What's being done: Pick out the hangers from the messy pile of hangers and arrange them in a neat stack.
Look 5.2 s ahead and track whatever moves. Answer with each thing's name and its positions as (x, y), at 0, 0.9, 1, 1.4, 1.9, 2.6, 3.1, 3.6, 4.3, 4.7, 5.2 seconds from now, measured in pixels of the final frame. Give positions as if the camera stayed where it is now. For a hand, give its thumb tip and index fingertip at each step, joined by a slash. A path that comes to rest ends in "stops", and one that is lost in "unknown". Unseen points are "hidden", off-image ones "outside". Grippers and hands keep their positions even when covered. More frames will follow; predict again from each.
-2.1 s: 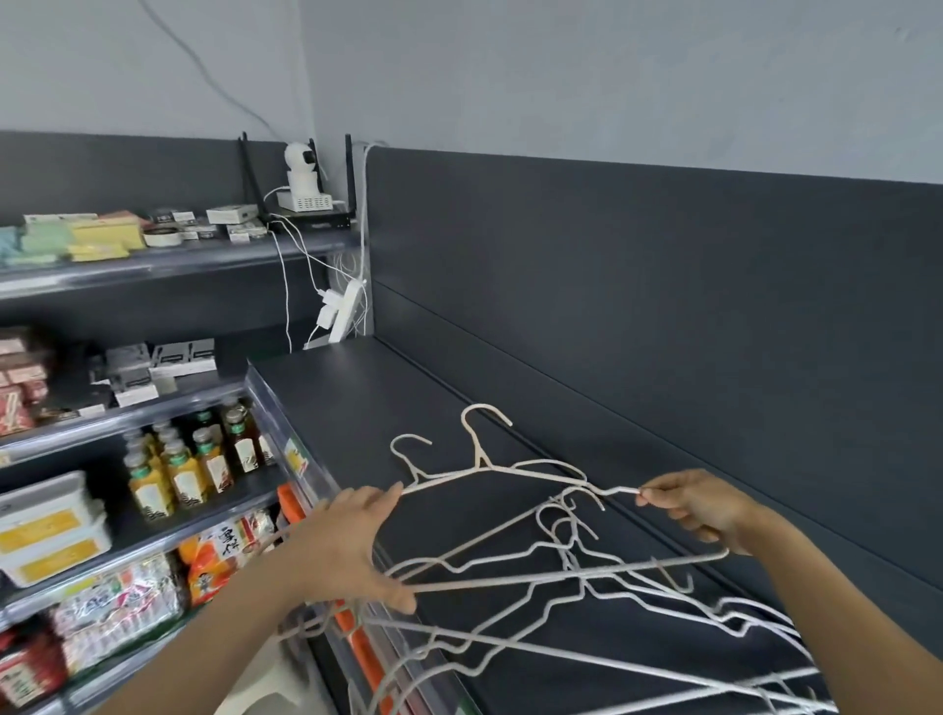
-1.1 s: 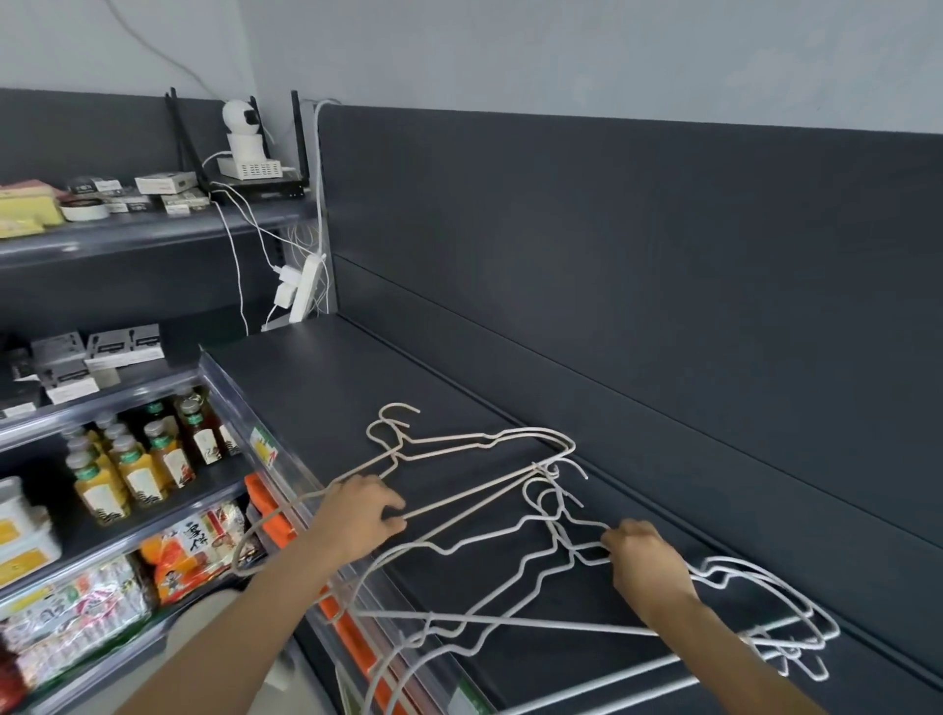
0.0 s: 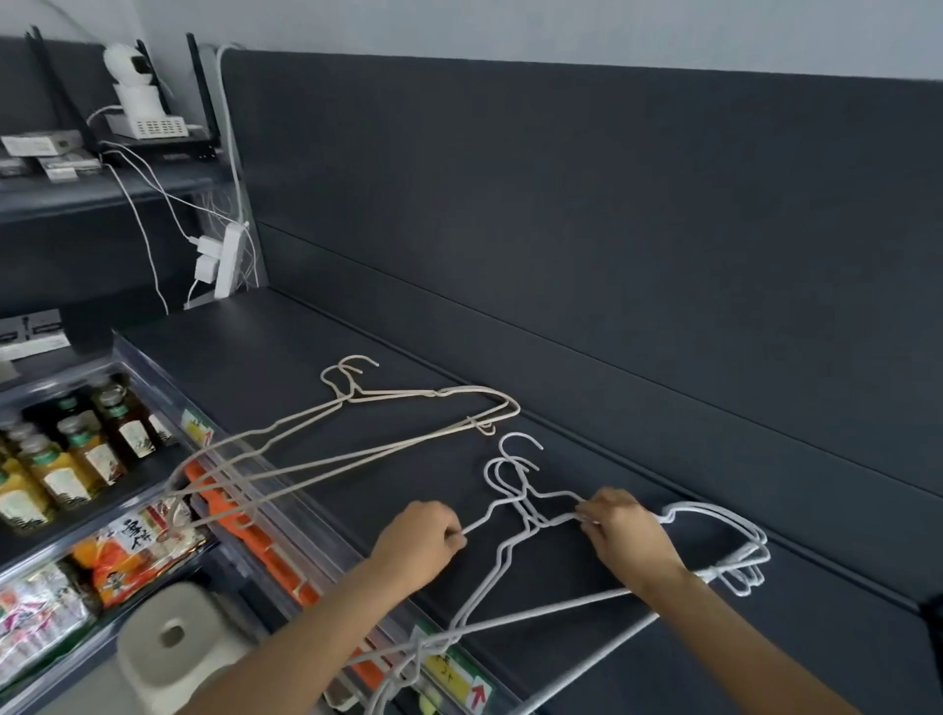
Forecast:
white hanger: (538, 560) (545, 587) stops
left hand: (467, 534)/(458, 537) outside/(773, 669) outside outside unknown
right hand: (587, 522)/(582, 521) outside outside unknown

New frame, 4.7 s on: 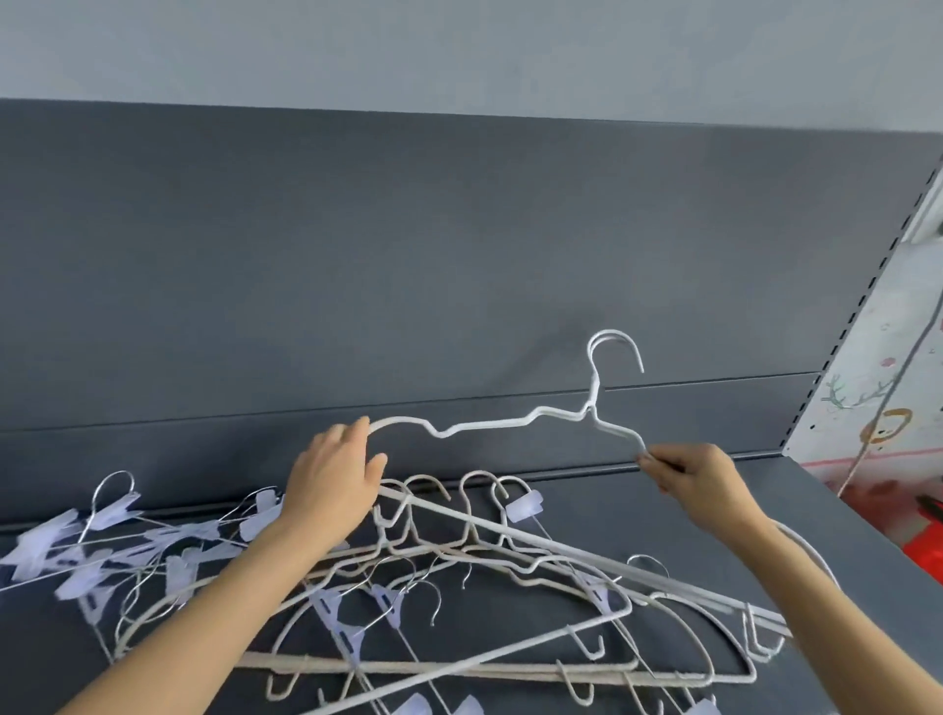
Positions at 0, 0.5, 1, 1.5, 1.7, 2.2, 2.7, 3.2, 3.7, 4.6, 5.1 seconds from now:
pair of white hangers: (589, 494) (253, 575) outside outside outside outside outside outside hidden hidden hidden
white hanger: hidden hidden hidden hidden hidden hidden hidden (396, 627) (396, 627) (447, 587) (432, 619)
wire hanger with clips: hidden hidden hidden hidden hidden hidden hidden hidden hidden (168, 560) (139, 568)
left hand: (387, 441)/(365, 407) (139, 669)/(107, 490) outside outside outside outside outside (26, 630)/(51, 578) (302, 587)/(309, 544) (219, 552)/(245, 530) (243, 542)/(272, 536)
right hand: (640, 458)/(669, 488) (359, 480)/(403, 491) outside outside outside outside outside (186, 614)/(214, 564) (458, 618)/(466, 579) (489, 509)/(487, 517) (483, 546)/(482, 568)

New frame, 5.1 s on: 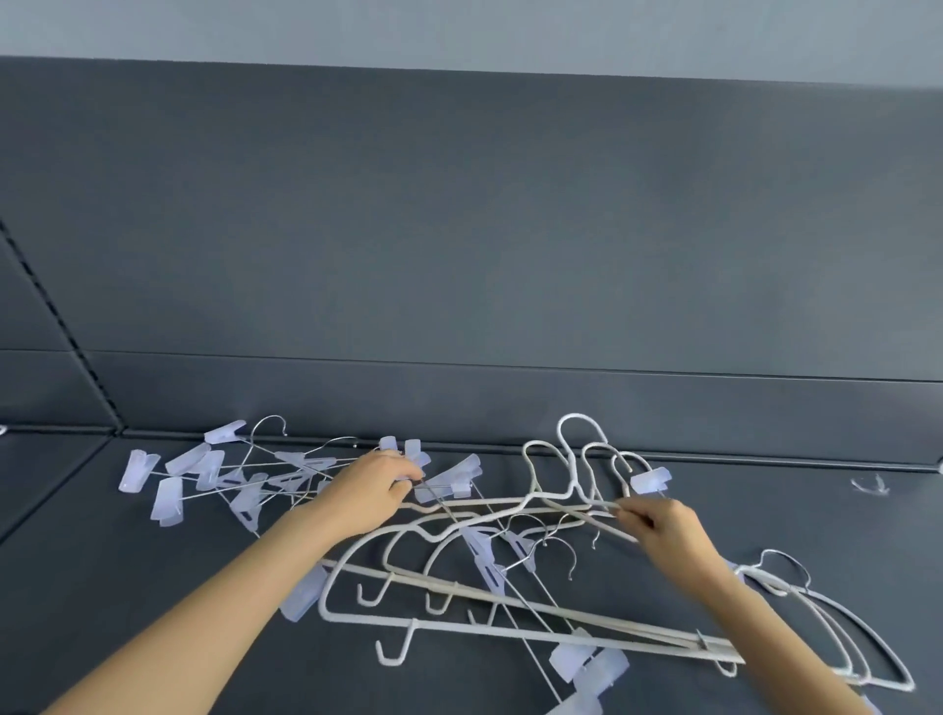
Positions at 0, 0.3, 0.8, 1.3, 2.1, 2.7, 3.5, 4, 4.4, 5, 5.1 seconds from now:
white hanger: (575, 568) (575, 572) (580, 563) (576, 550) (618, 502) (691, 508) (673, 501) (689, 475) (665, 522) (666, 549) (679, 545)
beige hanger: (545, 557) (545, 557) (545, 557) (548, 540) (587, 490) (660, 486) (650, 480) (648, 501) (642, 486) stops
wire hanger with clips: (332, 479) (326, 482) (313, 480) (268, 475) (240, 491) stops
wire hanger with clips: (494, 572) (494, 572) (494, 572) (494, 572) (506, 545) stops
left hand: (404, 472)/(423, 471) (408, 475)/(427, 474) (386, 486)/(400, 473) (352, 449)/(377, 443) (419, 423)/(424, 403) (378, 434)/(378, 382) (405, 444)/(406, 456) (403, 439)/(405, 445) (407, 472)/(414, 478) (382, 455)/(382, 471) (381, 469)/(372, 484)
right hand: (618, 512)/(618, 531) (613, 503)/(623, 532) (618, 512)/(622, 538) (617, 492)/(619, 507) (654, 445)/(644, 441) (741, 452)/(727, 451) (728, 456)/(716, 446) (737, 441)/(724, 439) (711, 468)/(699, 474) (716, 484)/(709, 492) (728, 484)/(719, 487)

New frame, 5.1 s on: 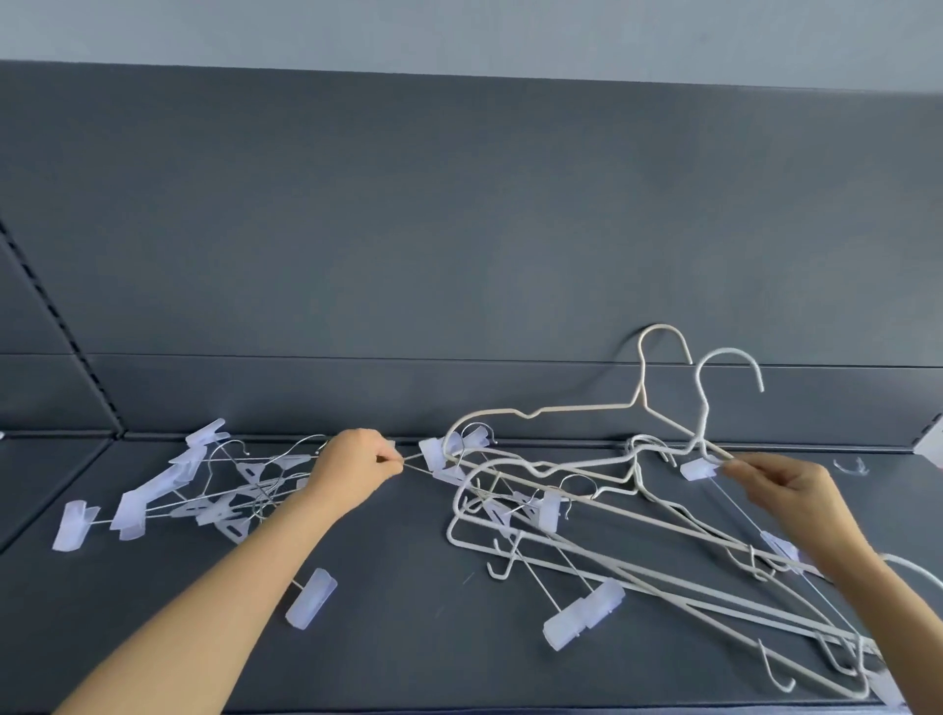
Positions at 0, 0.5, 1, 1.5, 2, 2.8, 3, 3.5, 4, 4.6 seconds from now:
white hanger: (678, 523) (696, 508) (643, 466) (640, 454) (674, 413) (417, 458) (269, 499) outside outside outside
beige hanger: (637, 469) (636, 470) (635, 457) (633, 451) (671, 410) (409, 462) (256, 508) outside outside outside
left hand: (388, 463)/(380, 478) (419, 472)/(438, 472) (447, 482)/(456, 488) (439, 492)/(448, 502) (422, 473)/(431, 481) (232, 426)/(250, 421) (12, 493)/(61, 493) outside outside outside
right hand: (721, 466)/(712, 469) (740, 450)/(733, 451) (677, 409)/(675, 419) (664, 412)/(656, 417) (702, 372)/(689, 371) (445, 394)/(434, 414) (308, 426)/(299, 444) outside outside outside

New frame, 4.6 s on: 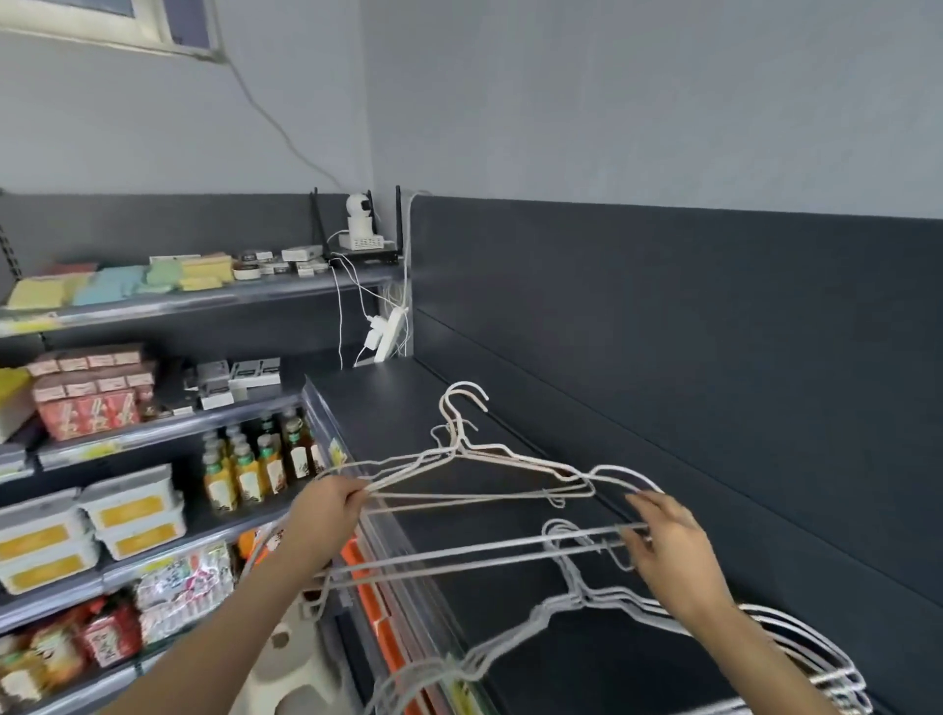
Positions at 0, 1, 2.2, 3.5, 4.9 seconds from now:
white hanger: (464, 504) (478, 438) (587, 667) hidden hidden
beige hanger: (464, 513) (445, 476) (445, 476) hidden hidden
left hand: (362, 490)/(361, 512) (383, 432)/(375, 447) outside/(660, 708) unknown
right hand: (626, 535)/(629, 500) (572, 519)/(582, 494) outside unknown

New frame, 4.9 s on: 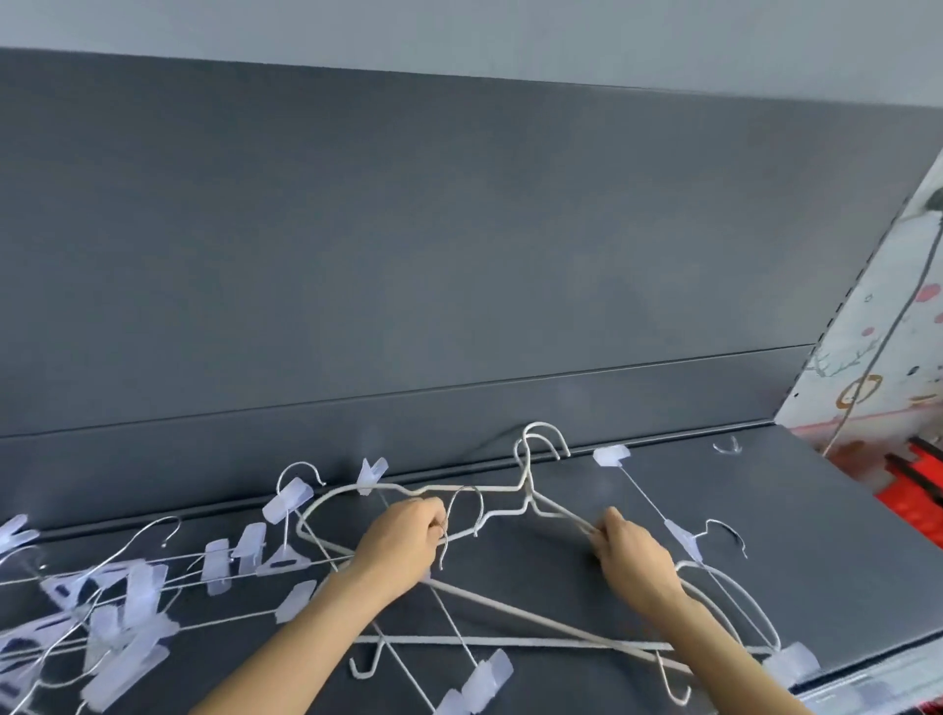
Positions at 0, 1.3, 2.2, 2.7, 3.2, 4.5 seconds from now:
beige hanger: (523, 553) (557, 463) (582, 442) (551, 443) (324, 549) outside
white hanger: (530, 582) (573, 491) (602, 469) (568, 476) (344, 574) outside
wire hanger with clips: (361, 604) (338, 630) (288, 618) (288, 618) (288, 618) hidden
wire hanger with clips: (427, 578) (427, 578) (405, 570) (406, 570) (406, 570) hidden
left hand: (425, 519)/(435, 539) (382, 544)/(381, 556) (408, 518)/(399, 543) (465, 576)/(445, 454) (163, 638)/(145, 563) unknown
right hand: (595, 527)/(605, 537) (635, 464)/(621, 460) (667, 448)/(651, 443) (642, 435)/(626, 440) (423, 484)/(405, 513) outside

